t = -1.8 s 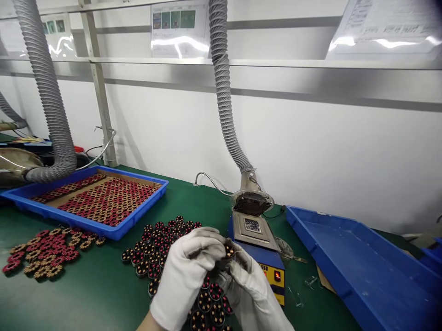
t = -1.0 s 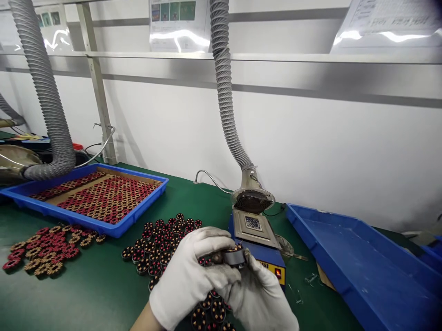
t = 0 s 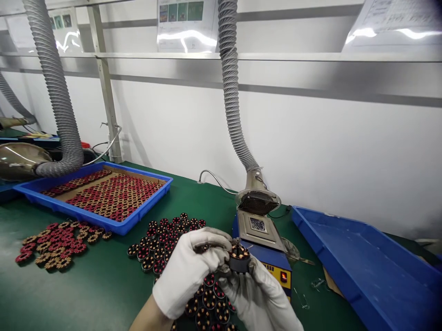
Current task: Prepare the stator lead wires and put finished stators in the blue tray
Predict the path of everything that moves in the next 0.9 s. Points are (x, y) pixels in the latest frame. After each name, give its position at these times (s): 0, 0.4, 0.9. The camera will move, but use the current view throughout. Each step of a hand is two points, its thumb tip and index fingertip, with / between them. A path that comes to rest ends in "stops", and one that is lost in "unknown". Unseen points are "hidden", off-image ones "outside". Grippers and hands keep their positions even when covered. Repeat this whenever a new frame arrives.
round black stator with copper coils: (239, 258) (242, 263) (229, 270)
left hand: (225, 254)/(234, 253) (223, 258)/(235, 255) (234, 247)/(239, 237)
right hand: (251, 262)/(242, 245) (254, 268)/(243, 245) (229, 272)/(238, 264)

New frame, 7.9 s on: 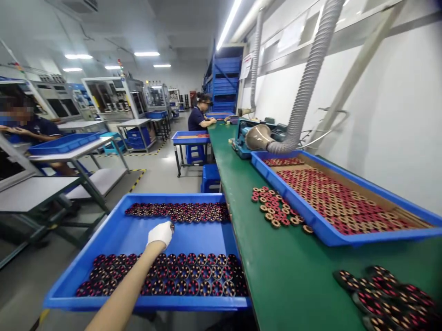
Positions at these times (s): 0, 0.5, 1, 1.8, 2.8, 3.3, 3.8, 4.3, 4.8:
left hand: (177, 228)/(173, 228) (233, 237)/(234, 228) outside unknown

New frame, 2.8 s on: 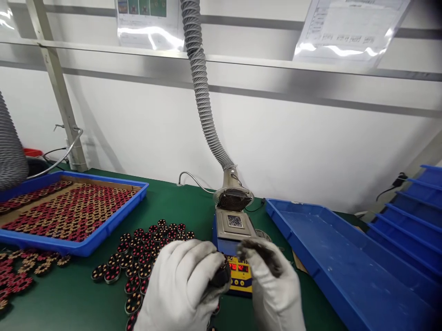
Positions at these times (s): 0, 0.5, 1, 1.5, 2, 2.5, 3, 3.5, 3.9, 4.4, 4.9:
round black stator with copper coils: (220, 274) (214, 263) (214, 267) (214, 260) (205, 266) (206, 264) (207, 267) (210, 266) (211, 264) (208, 271) (213, 267)
left hand: (213, 276)/(220, 257) (211, 269)/(217, 256) (201, 272)/(220, 260) (203, 269)/(215, 256) (193, 268)/(204, 260) (183, 251)/(192, 249) (196, 260)/(202, 260) (189, 266)/(203, 263) (194, 263)/(206, 266) (198, 251)/(204, 240) (190, 247)/(188, 240)
right hand: (245, 247)/(249, 240) (217, 260)/(212, 243) (219, 265)/(209, 246) (224, 254)/(211, 245) (209, 264)/(206, 247) (219, 259)/(206, 246) (220, 259)/(210, 247) (224, 265)/(215, 244) (219, 263)/(212, 243) (207, 273)/(216, 269) (205, 268)/(222, 268)

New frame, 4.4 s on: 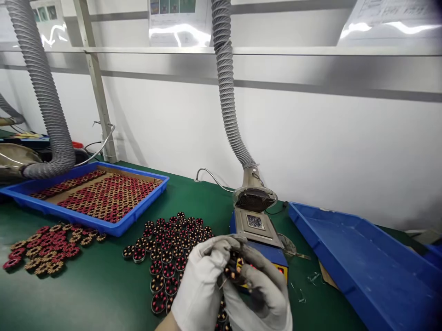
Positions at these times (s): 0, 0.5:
left hand: (226, 245)/(230, 236) (217, 241)/(216, 234)

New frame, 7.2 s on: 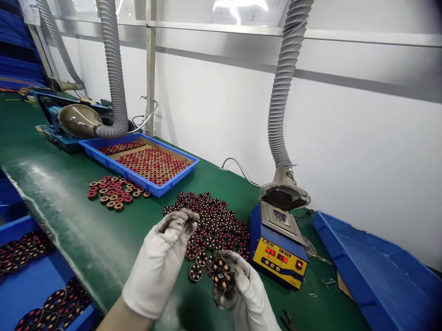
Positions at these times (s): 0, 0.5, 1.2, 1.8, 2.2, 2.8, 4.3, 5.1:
round black stator with copper coils: (222, 274) (211, 270) outside hidden hidden hidden hidden hidden
round black stator with copper coils: hidden hidden hidden hidden hidden (327, 242) (287, 244) (290, 261)
left hand: (187, 228)/(186, 221) (192, 282)/(208, 273) outside (43, 266)/(50, 253) (179, 241)/(188, 239) (297, 247)/(323, 239) (275, 245)/(294, 235) (280, 277)/(295, 256)
right hand: (233, 266)/(223, 254) (223, 262)/(215, 250) unknown

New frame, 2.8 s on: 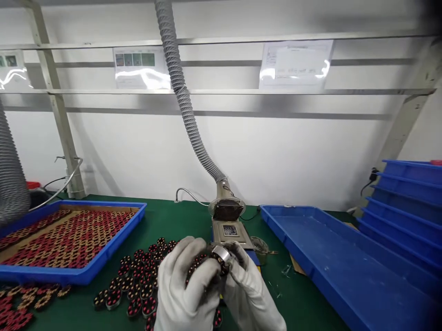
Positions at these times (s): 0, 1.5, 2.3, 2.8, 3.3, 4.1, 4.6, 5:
round black stator with copper coils: (220, 259) (198, 279) (204, 299) (194, 282) (194, 284) (192, 282) (193, 272) (189, 273)
left hand: (207, 276)/(214, 260) (193, 285)/(202, 266) (207, 321)/(206, 290) (202, 287)/(199, 268) (200, 286)/(202, 276) (199, 291)/(198, 263) (202, 284)/(203, 257) (176, 262)/(186, 263)
right hand: (226, 257)/(223, 247) (203, 286)/(203, 273) (206, 287)/(211, 284) (201, 265)/(207, 270) (205, 268)/(208, 270) (227, 254)/(226, 244) (201, 268)/(199, 249) (197, 273)/(195, 256)

